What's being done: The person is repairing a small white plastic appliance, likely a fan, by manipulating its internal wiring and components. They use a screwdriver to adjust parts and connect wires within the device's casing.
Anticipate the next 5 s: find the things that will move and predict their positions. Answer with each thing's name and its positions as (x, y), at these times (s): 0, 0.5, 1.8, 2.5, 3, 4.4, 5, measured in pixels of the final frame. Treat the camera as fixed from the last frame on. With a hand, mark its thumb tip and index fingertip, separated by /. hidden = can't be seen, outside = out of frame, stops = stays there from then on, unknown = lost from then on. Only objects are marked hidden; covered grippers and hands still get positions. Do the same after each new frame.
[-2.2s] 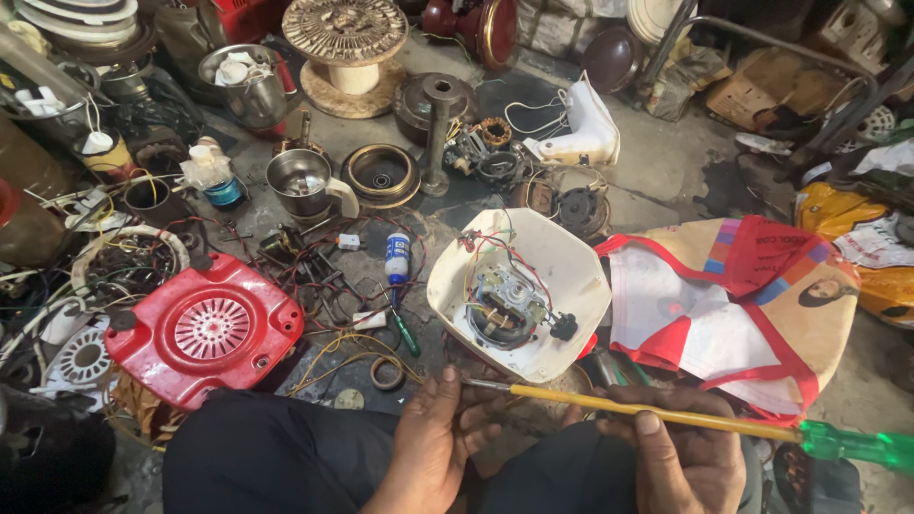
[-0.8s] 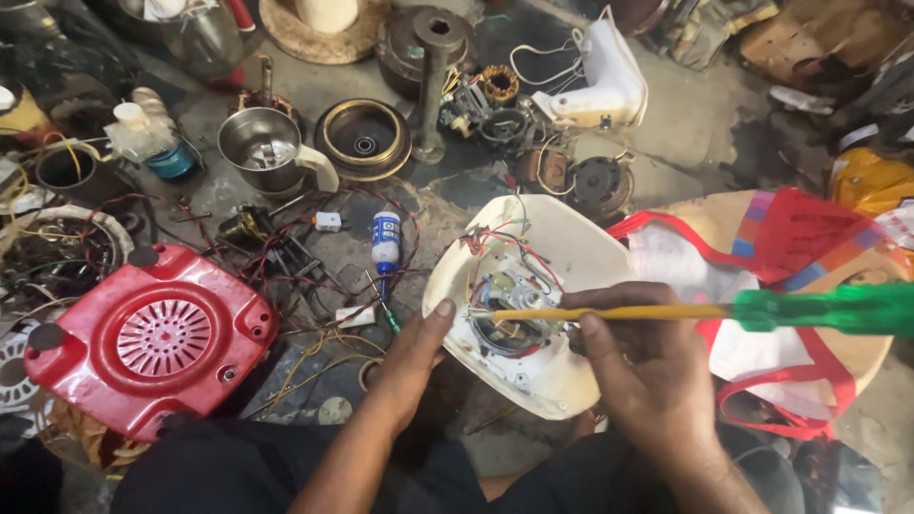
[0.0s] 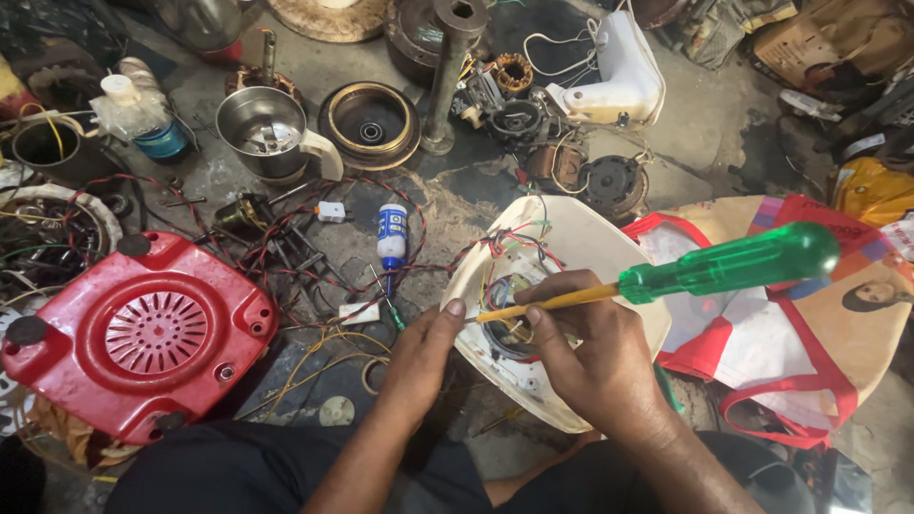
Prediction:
long screwdriver with yellow shaft and green handle: (611, 290) (558, 277) (568, 287) (615, 291) (621, 299) (585, 351) (532, 369)
right hand: (535, 312)/(541, 291) (503, 306)/(512, 287) (503, 307)/(495, 272) (665, 279)/(710, 176) (860, 222)/(691, 261) (820, 421)/(705, 404) (772, 446)/(662, 447)

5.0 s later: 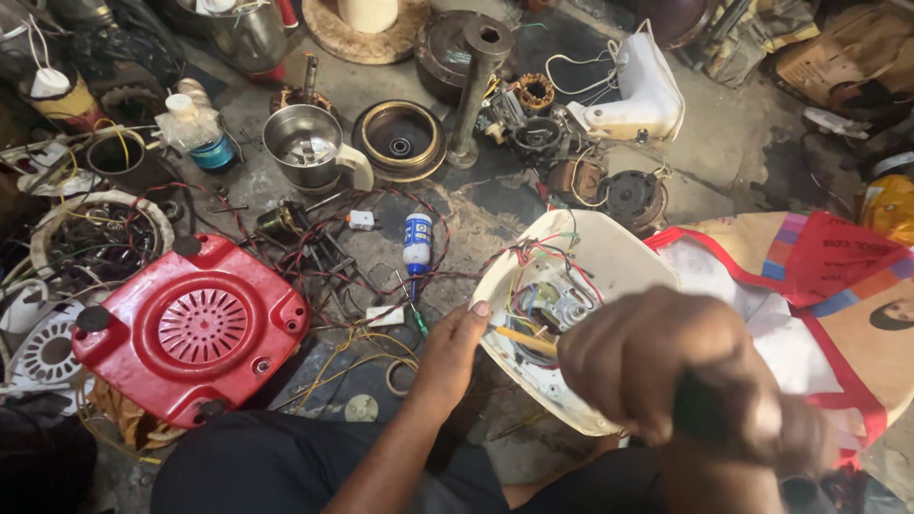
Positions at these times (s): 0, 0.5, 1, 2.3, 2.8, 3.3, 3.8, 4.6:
long screwdriver with yellow shaft and green handle: (557, 350) (628, 350) (629, 349) (620, 307) (647, 300) (672, 316) (650, 306) (667, 327)
left hand: (481, 306)/(500, 316) (485, 306)/(501, 319) (484, 309)/(499, 312) (488, 307)/(499, 305) (503, 303)/(507, 295) (507, 305)/(511, 300) (515, 309)/(513, 312) (510, 308)/(504, 303)
right hand: (768, 408)/(675, 423) (895, 367)/(753, 398) (911, 366)/(757, 397) (692, 320)/(651, 259) (725, 306)/(705, 251) (756, 328)/(727, 263) (750, 348)/(692, 241) (720, 330)/(705, 303)

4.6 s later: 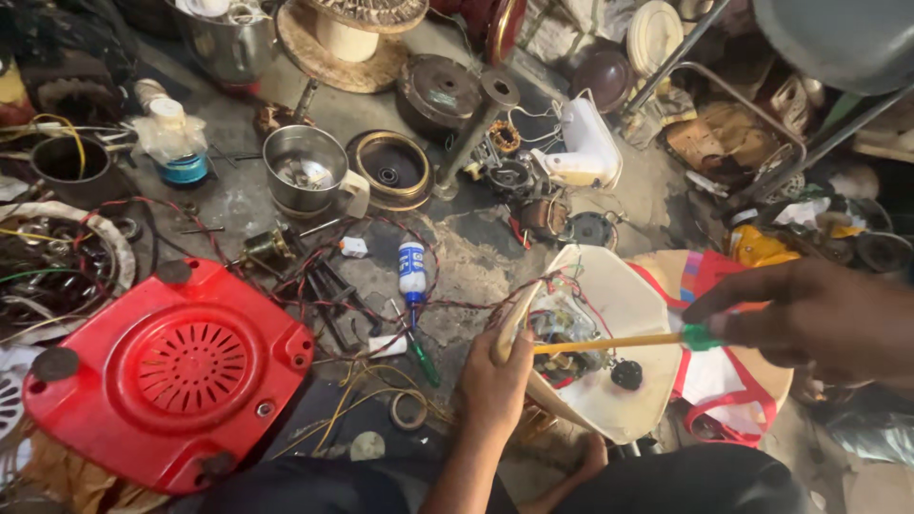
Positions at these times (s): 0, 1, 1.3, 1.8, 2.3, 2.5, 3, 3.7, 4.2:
long screwdriver with yellow shaft and green handle: (668, 338) (673, 326) (659, 345) (662, 348) (669, 358) (671, 331) (674, 331) (662, 329) (681, 339)
right hand: (715, 338)/(693, 318) (742, 338)/(711, 315) (757, 363)/(688, 342) (736, 370)/(684, 347) (729, 369)/(678, 336) (713, 346)/(687, 310) (701, 314)/(688, 293) (731, 335)/(696, 303) (734, 344)/(706, 318)

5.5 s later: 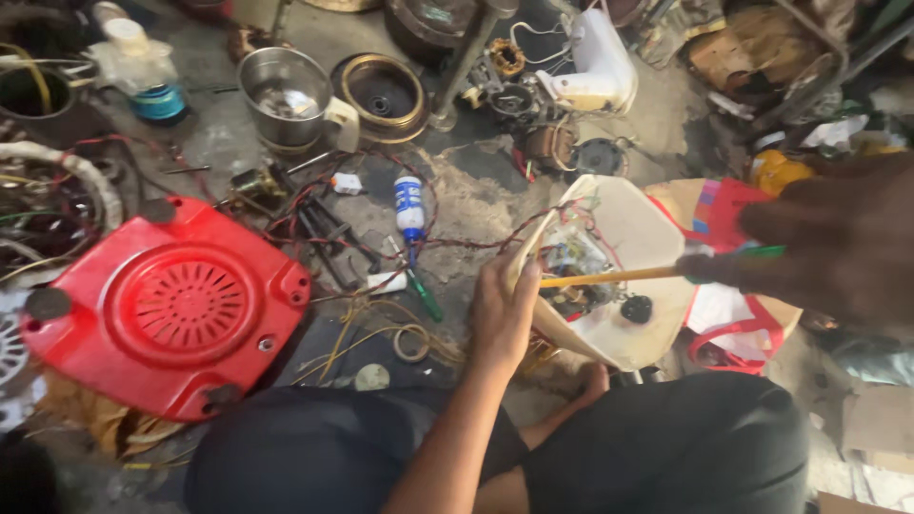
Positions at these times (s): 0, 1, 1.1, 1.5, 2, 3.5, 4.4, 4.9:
long screwdriver with yellow shaft and green handle: (665, 271) (683, 278) (690, 274) (660, 285) (718, 270) (827, 265) (756, 273) (758, 257)
left hand: (538, 267)/(513, 252) (586, 313)/(518, 241) (583, 311)/(512, 246) (578, 309)/(520, 239) (519, 269)/(503, 248) (671, 286)/(669, 275) (620, 361)/(615, 349) (615, 358)/(612, 349)
right hand: (779, 296)/(682, 258) (766, 292)/(702, 253) (746, 284)/(721, 254) (728, 308)/(662, 284) (802, 280)/(820, 245) (870, 274)/outside (795, 260)/(790, 254) (833, 255)/(796, 231)

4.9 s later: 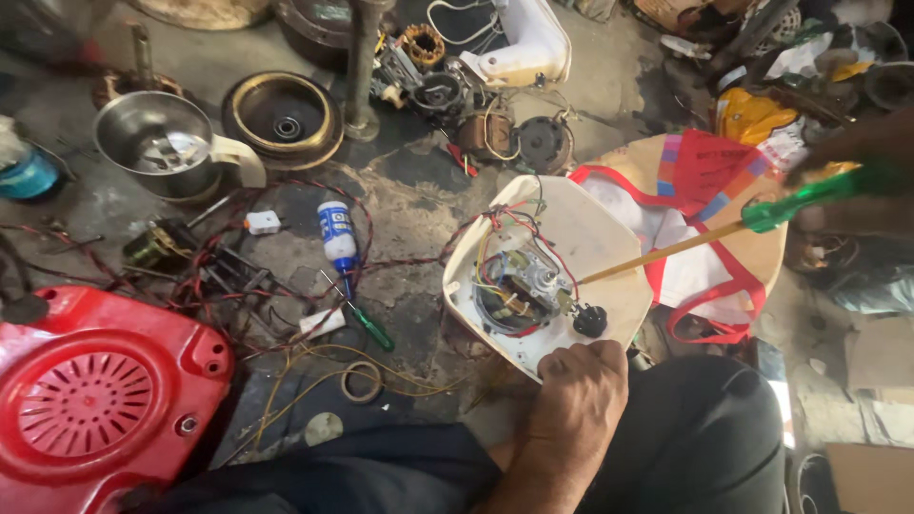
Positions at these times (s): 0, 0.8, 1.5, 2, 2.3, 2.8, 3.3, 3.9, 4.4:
long screwdriver with yellow shaft and green handle: (728, 230) (746, 247) (729, 251) (754, 260) (725, 272) (725, 271) (711, 275) (714, 278) (710, 266)
right hand: (808, 218)/(766, 195) (823, 232)/(805, 213) (804, 236)/(782, 199) (797, 246)/(799, 235) (811, 286)/(755, 250) (846, 281)/(764, 256) (813, 279)/(711, 258) (818, 270)/(725, 250) (801, 271)/(729, 244)

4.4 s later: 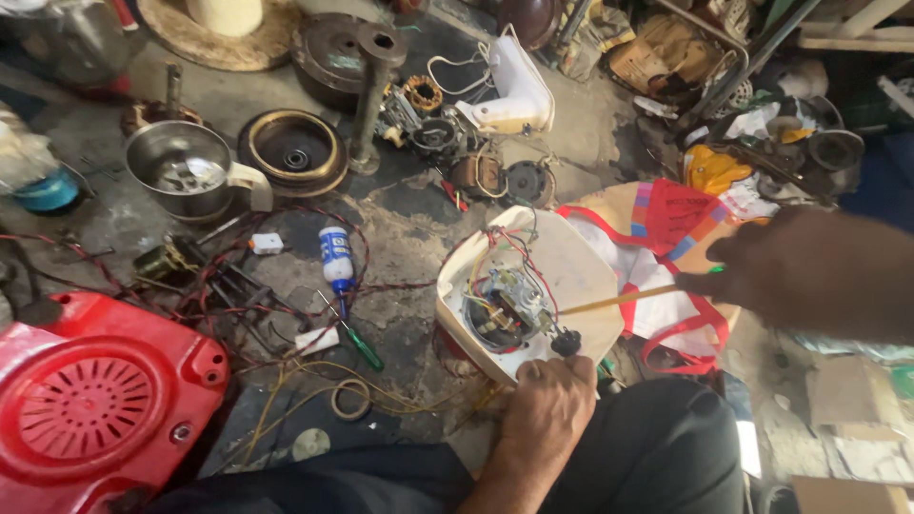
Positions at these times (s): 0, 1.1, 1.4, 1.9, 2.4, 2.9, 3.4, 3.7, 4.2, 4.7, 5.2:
long screwdriver with yellow shaft and green handle: (671, 288) (674, 294) (660, 284) (666, 293) (640, 324) (591, 324) (614, 337) (631, 347) (666, 369) stops
white plastic appliance casing with motor and wires: (527, 298) (532, 299) (532, 297) (535, 302) (547, 301) (565, 303) stops
left hand: (568, 379)/(561, 370) (586, 377)/(576, 366) (582, 379)/(573, 365) (583, 384)/(573, 367) (540, 331)/(546, 317) (554, 323)/(572, 313) (533, 321)/(545, 280) (544, 321)/(553, 282) (549, 317)/(534, 309) (555, 319)/(540, 314) (559, 345)/(562, 315)
right hand: (748, 293)/(687, 269) (688, 285)/(659, 279) (699, 295)/(639, 280) (674, 289)/(660, 289) (653, 336)/(646, 327) (590, 326)/(581, 314) (573, 297)/(570, 270) (580, 304)/(576, 273) (583, 307)/(585, 276) stops

